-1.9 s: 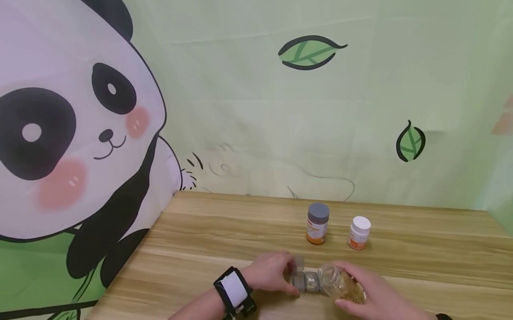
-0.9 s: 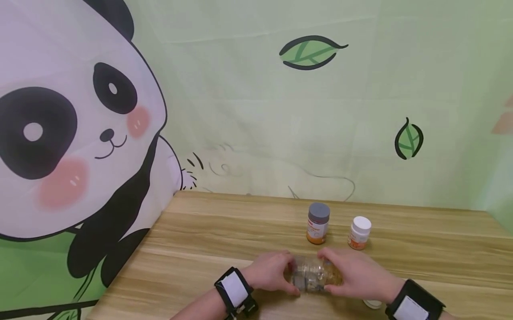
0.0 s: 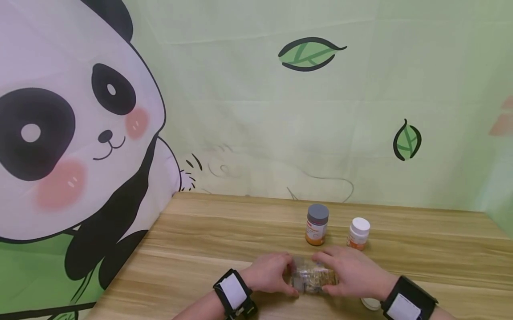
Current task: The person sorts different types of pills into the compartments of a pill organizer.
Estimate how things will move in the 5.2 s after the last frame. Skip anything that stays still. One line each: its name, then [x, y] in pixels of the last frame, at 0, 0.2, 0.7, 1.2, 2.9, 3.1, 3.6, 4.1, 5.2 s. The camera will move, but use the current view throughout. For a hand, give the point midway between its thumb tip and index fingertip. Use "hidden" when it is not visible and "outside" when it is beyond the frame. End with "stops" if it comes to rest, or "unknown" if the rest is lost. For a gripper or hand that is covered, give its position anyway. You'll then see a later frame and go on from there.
clear pill jar with yellow capsules: [316, 274] [316, 274] [316, 274] [315, 276] [339, 297] [334, 304] stops
left hand: [290, 273] [290, 273] [290, 274] [290, 275] [289, 275] [290, 274] [290, 274] [289, 274] [326, 299]
right hand: [309, 264] [309, 263] [310, 264] [312, 265] [321, 284] [321, 292] [322, 294] [323, 291] [349, 290]

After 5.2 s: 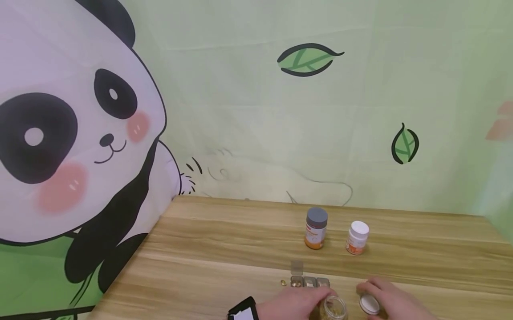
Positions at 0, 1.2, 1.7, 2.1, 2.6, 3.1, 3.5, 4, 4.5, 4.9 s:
gold jar lid with sticker: [370, 304] [335, 299] [337, 304] stops
right hand: [348, 293] [327, 291] [329, 296] [315, 286] [326, 288] [326, 286] [316, 284] [328, 290] [326, 287] [311, 283]

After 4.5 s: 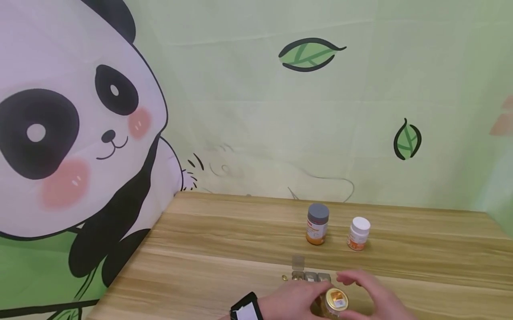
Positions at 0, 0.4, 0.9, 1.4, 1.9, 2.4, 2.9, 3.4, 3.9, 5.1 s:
clear pill jar with yellow capsules: [333, 310] [331, 310] [333, 312] [333, 311] [333, 311] [333, 309] [334, 309] [352, 303] [377, 279] [385, 267]
gold jar lid with sticker: [337, 299] [337, 300] [337, 299] [336, 299] [337, 299] [336, 299] [337, 299] [356, 290] [383, 266] [391, 254]
left hand: [326, 297] [326, 299] [327, 297] [327, 298] [328, 293] [320, 298] [310, 296] [306, 293] [303, 287] [292, 251]
right hand: [327, 283] [312, 278] [327, 284] [326, 283] [321, 287] [320, 287] [317, 291] [334, 285] [358, 262] [306, 269]

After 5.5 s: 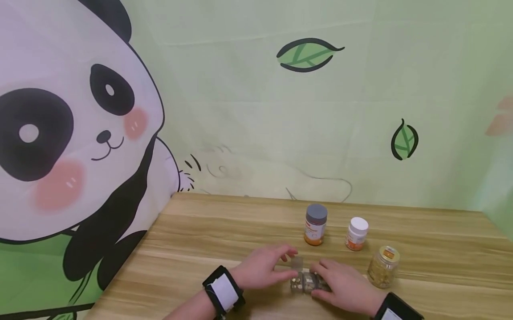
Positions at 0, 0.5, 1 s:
left hand: [292, 255] [294, 280] unknown

